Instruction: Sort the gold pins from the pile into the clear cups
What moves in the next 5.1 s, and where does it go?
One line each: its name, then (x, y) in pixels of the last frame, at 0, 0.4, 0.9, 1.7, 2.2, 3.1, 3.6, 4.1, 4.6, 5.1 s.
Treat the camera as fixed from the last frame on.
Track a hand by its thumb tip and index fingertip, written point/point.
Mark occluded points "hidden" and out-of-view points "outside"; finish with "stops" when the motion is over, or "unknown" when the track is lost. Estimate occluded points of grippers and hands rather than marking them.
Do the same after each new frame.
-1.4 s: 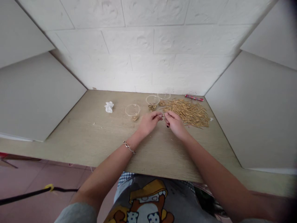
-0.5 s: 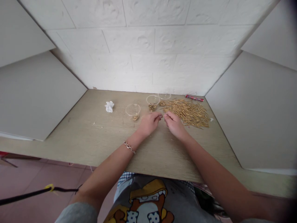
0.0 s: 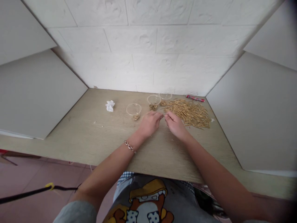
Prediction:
left hand: (161, 117)/(163, 119) (161, 117)/(163, 118) (162, 117)/(164, 118) (161, 117)/(163, 118) (161, 118)/(164, 121) (160, 118)/(163, 121) (161, 118)/(162, 120) (160, 117)/(162, 119) (161, 116)/(163, 117) (163, 117)/(164, 112)

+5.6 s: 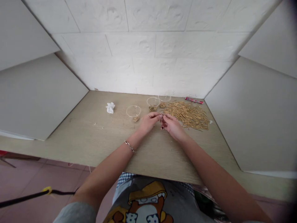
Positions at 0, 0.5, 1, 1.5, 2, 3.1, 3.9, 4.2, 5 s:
left hand: (163, 116)/(164, 120) (163, 120)/(163, 121) (163, 120)/(163, 121) (158, 118)/(162, 109) (156, 117)/(161, 109) (166, 120)/(165, 120) (165, 120)/(166, 120) (162, 118)/(164, 117) (162, 121)/(165, 120)
right hand: (162, 116)/(162, 119) (162, 117)/(167, 124) (163, 118)/(166, 124) (165, 118)/(164, 121) (165, 119)/(164, 120) (168, 114)/(171, 121) (167, 113)/(172, 122) (167, 115)/(170, 122) (165, 115)/(166, 123)

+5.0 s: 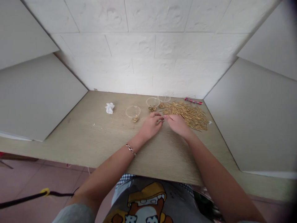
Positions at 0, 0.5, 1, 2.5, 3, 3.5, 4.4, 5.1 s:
gold pin: (164, 118) (163, 121) (160, 119) (163, 118) (165, 122) (167, 127) (169, 130) (166, 123)
left hand: (162, 121)/(165, 120) (162, 123)/(165, 123) (159, 120)/(162, 114) (165, 118)/(166, 121) (165, 122)/(165, 124) (166, 128)/(168, 129) (169, 133)/(171, 133) (166, 125)/(167, 124)
right hand: (165, 115)/(166, 124) (165, 116)/(167, 121) (166, 115)/(167, 118) (163, 114)/(165, 124) (164, 92)/(166, 94) (163, 104)/(163, 103) (168, 106)/(164, 105) (164, 101)/(164, 102)

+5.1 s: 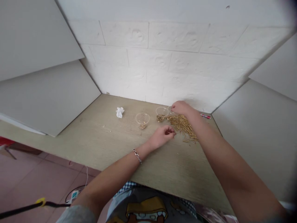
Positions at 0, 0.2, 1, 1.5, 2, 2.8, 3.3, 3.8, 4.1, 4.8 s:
gold pin: (174, 133) (172, 129) (170, 126) (169, 126) (168, 126) stops
gold pin: (172, 109) (175, 107) (173, 124) (172, 124) (172, 124) (171, 125) stops
left hand: (175, 135)/(175, 134) (174, 131)/(172, 130) (171, 126)/(172, 126) (171, 125)/(171, 126) (167, 126)/(170, 127) (166, 127)/(168, 128) stops
right hand: (173, 110)/(172, 112) (176, 107)/(174, 108) (175, 125)/(173, 126) (175, 125)/(173, 126) (174, 126)/(171, 127) (173, 126)/(170, 126) (173, 126)/(170, 127) (173, 127)/(170, 127) (173, 127)/(169, 128) (172, 128)/(168, 130)

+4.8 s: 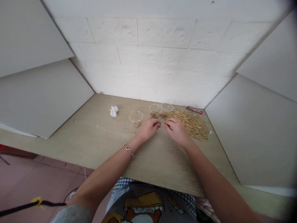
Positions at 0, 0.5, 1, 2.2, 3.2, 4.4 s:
left hand: (158, 125)/(161, 126) (158, 125)/(161, 126) (158, 125)/(161, 127) (158, 126)/(161, 126) (157, 125)/(161, 126) (161, 125)/(163, 117)
right hand: (166, 125)/(162, 126) (165, 125)/(161, 126) (165, 125)/(162, 126) (165, 125)/(161, 126) (164, 126)/(162, 128) (165, 121)/(164, 121)

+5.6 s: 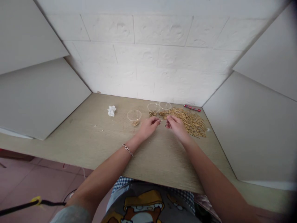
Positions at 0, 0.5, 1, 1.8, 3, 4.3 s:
right hand: (166, 116)/(166, 122) (164, 121)/(163, 121) (164, 122)/(163, 121) (165, 122)/(162, 122) (164, 124)/(160, 125) (163, 124)/(160, 126)

